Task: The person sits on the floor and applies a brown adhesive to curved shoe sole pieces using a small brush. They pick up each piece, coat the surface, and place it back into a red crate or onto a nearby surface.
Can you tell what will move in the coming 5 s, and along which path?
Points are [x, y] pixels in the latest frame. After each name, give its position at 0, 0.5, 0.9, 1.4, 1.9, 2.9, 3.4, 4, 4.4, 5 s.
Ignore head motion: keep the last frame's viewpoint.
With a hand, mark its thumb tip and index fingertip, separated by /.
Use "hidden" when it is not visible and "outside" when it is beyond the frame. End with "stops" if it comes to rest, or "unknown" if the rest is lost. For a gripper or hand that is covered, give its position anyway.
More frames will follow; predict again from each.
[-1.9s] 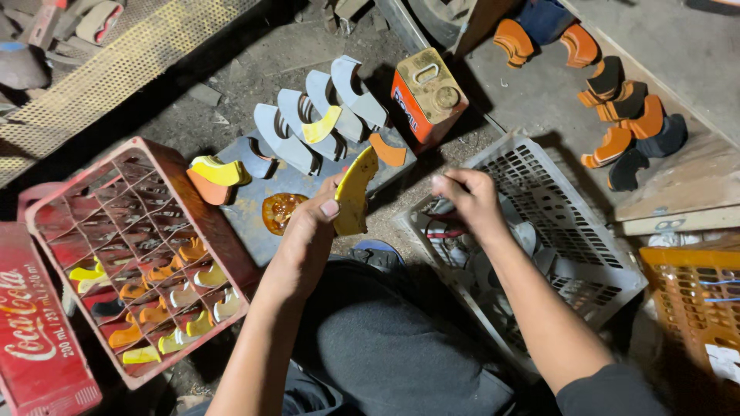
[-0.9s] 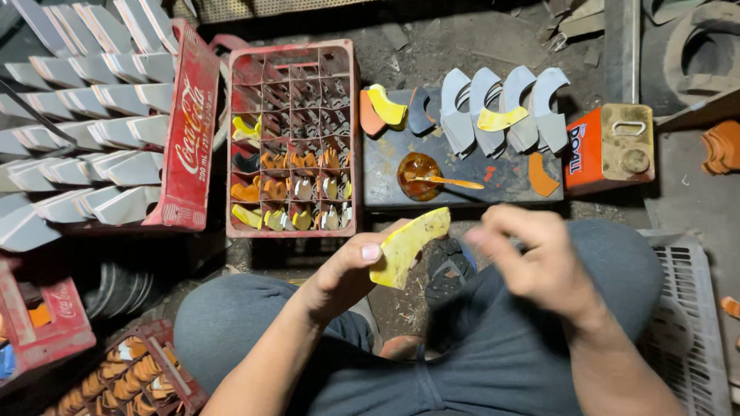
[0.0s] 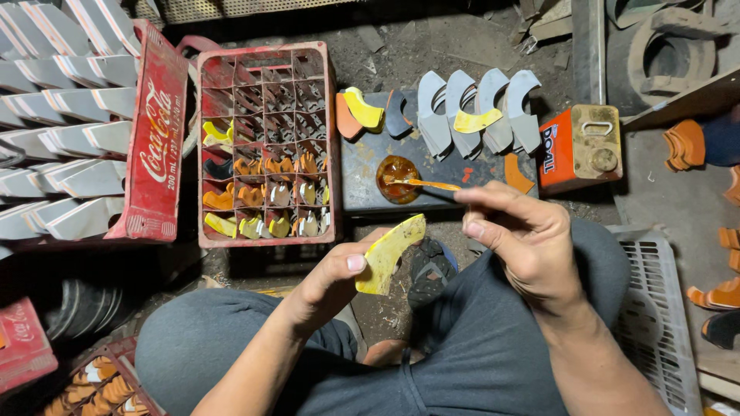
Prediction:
yellow curved sole piece: [387, 251] [370, 247] [394, 270] [403, 278] [396, 269] [395, 265] [385, 233] [374, 226] stops
left hand: [358, 260]/[413, 240] [338, 261]/[395, 234] [366, 274]/[417, 272] [378, 283]/[426, 282] [367, 280]/[417, 277] [365, 279]/[414, 277] [368, 271]/[398, 234] [360, 262]/[393, 216] [372, 268]/[391, 217] [367, 265]/[393, 210]
right hand: [472, 232]/[463, 203] [438, 270]/[428, 211] [430, 263]/[423, 230] [443, 238]/[443, 238] [443, 241]/[442, 231] [474, 202]/[483, 221] [415, 252]/[411, 252] [418, 245]/[417, 254] [408, 253]/[404, 264] [404, 261]/[404, 251]

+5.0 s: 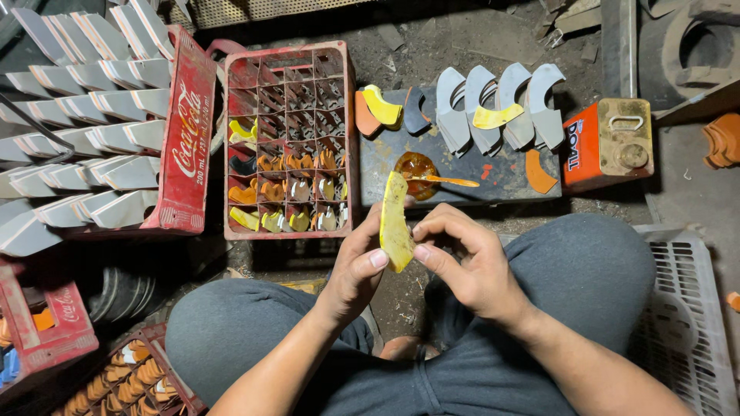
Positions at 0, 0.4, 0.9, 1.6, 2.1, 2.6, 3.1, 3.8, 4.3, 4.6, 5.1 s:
yellow curved sole piece: [394, 222] [400, 226] [365, 193] [340, 186] [345, 189] [344, 189] [315, 176] [315, 138] [368, 156] [379, 167] [372, 161]
small orange glue brush: [444, 179] [444, 179] [444, 179] [432, 174] [429, 173] [443, 161] [491, 164] [450, 178] [461, 120] [411, 165] [431, 139]
left hand: [382, 256]/[409, 205] [389, 266]/[415, 219] [363, 221]/[381, 208] [321, 211]/[354, 200] [327, 212]/[360, 201] [327, 214]/[359, 202] [301, 204]/[330, 183] [290, 171]/[334, 156] [335, 176]/[372, 161] [347, 181]/[391, 175] [340, 183]/[381, 175]
right hand: [419, 254]/[420, 245] [451, 223]/[451, 236] [508, 237]/[496, 202] [461, 180]/[456, 175] [447, 179]/[444, 173] [475, 171]/[473, 162] [516, 189]/[516, 178] [468, 189]/[468, 183] [535, 154]/[520, 128] [467, 190]/[457, 166] [476, 172]/[467, 154]

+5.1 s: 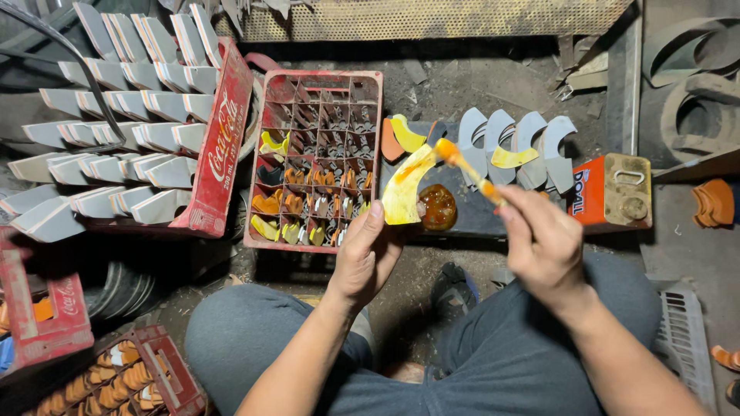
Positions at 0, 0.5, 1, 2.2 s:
small orange glue brush: [472, 172] [444, 183] [443, 184] [453, 178]
right hand: [504, 207]/[499, 189] [482, 217]/[476, 205] [478, 221]/[475, 210] [487, 214]/[483, 204]

